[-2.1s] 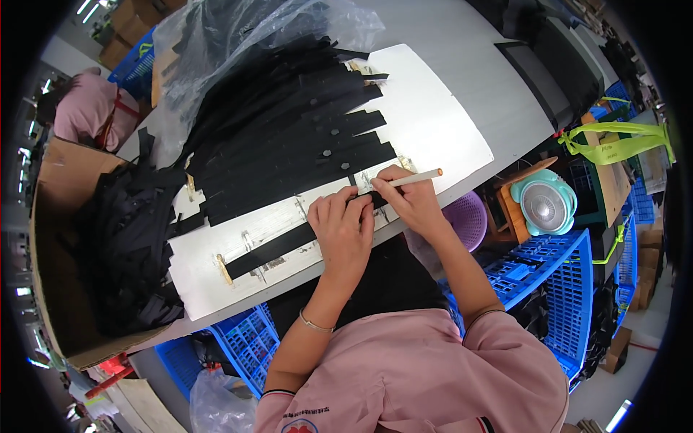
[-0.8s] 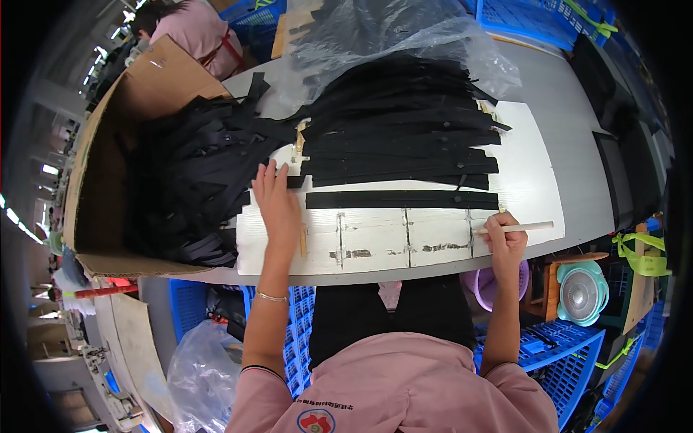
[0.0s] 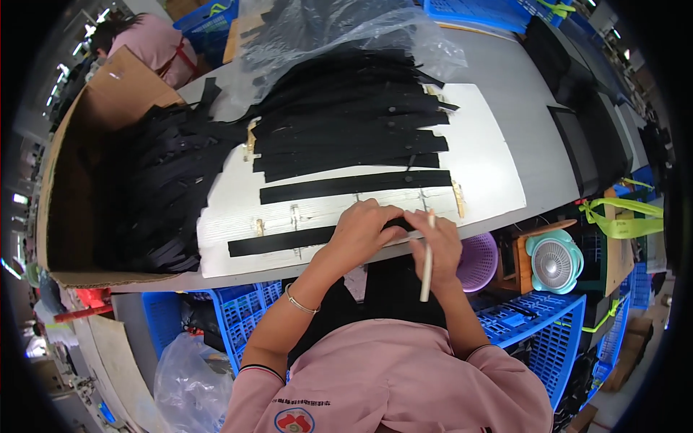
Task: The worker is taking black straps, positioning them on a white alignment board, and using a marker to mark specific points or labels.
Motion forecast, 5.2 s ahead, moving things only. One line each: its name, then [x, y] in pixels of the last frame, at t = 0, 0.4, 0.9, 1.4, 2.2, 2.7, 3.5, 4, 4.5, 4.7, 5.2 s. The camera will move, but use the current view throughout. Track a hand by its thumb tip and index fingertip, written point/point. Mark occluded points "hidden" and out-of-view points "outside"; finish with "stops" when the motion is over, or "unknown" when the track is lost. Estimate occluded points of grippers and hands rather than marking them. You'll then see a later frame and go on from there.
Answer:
white marking pen: [428, 258] [435, 245] [455, 238] [448, 233] [343, 217] [342, 220] [408, 202] [402, 199] [409, 199] [468, 185] [458, 188]
black zipper strap: [325, 235] [353, 228] [360, 222] stops
left hand: [400, 230]/[399, 218] [371, 224]/[367, 203] [326, 267]/[308, 238] [326, 263]/[298, 232] unknown
right hand: [411, 238]/[413, 218] [420, 237]/[428, 214] [438, 226]/[446, 207] [438, 217]/[437, 192] [313, 217]/[313, 218] [314, 226]/[314, 230] [382, 196]/[377, 206] [377, 198]/[374, 209] [385, 202]/[383, 215] [447, 180]/[437, 192] [439, 182]/[431, 193]

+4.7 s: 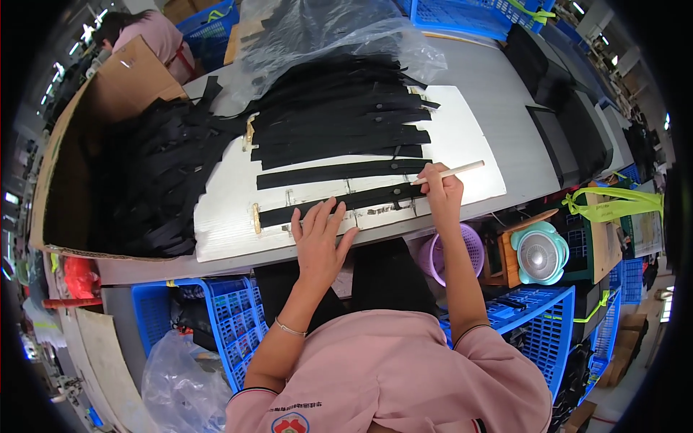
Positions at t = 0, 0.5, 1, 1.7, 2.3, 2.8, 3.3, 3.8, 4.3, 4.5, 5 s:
white marking pen: [448, 172] [439, 176] [439, 182] [448, 185] [415, 193] [408, 187] [391, 159] [401, 171] [406, 167] [409, 166] [417, 209]
black zipper strap: [349, 201] [349, 201] [349, 201] [349, 201] [325, 203] [306, 194] [338, 140] [329, 140] [313, 166] stops
black zipper strap: hidden hidden hidden [248, 110] [238, 131] [242, 186] [250, 185] [255, 181] stops
black zipper strap: [207, 97] [207, 97] [207, 97] [207, 97] [207, 97] [207, 97] [207, 97] [207, 97] [211, 79] [194, 54] [281, 159]
left hand: [354, 232]/[343, 207] [402, 200]/[400, 193] [400, 201]/[400, 194] [308, 160]/[297, 138] [238, 145]/[226, 145] [249, 216]/[231, 206] [244, 203]/[231, 198] [211, 137]/[206, 132] [197, 94]/[195, 90] [199, 80]/[202, 77] [284, 181]/[286, 164]
right hand: [428, 169]/[419, 180] [421, 171]/[414, 182] [420, 174]/[414, 186] [429, 176]/[421, 176] [399, 193]/[401, 168] [393, 192]/[398, 161] [379, 159]/[383, 138] [391, 162]/[395, 144] [394, 158]/[398, 146] [398, 152]/[401, 139] [387, 206]/[386, 187]

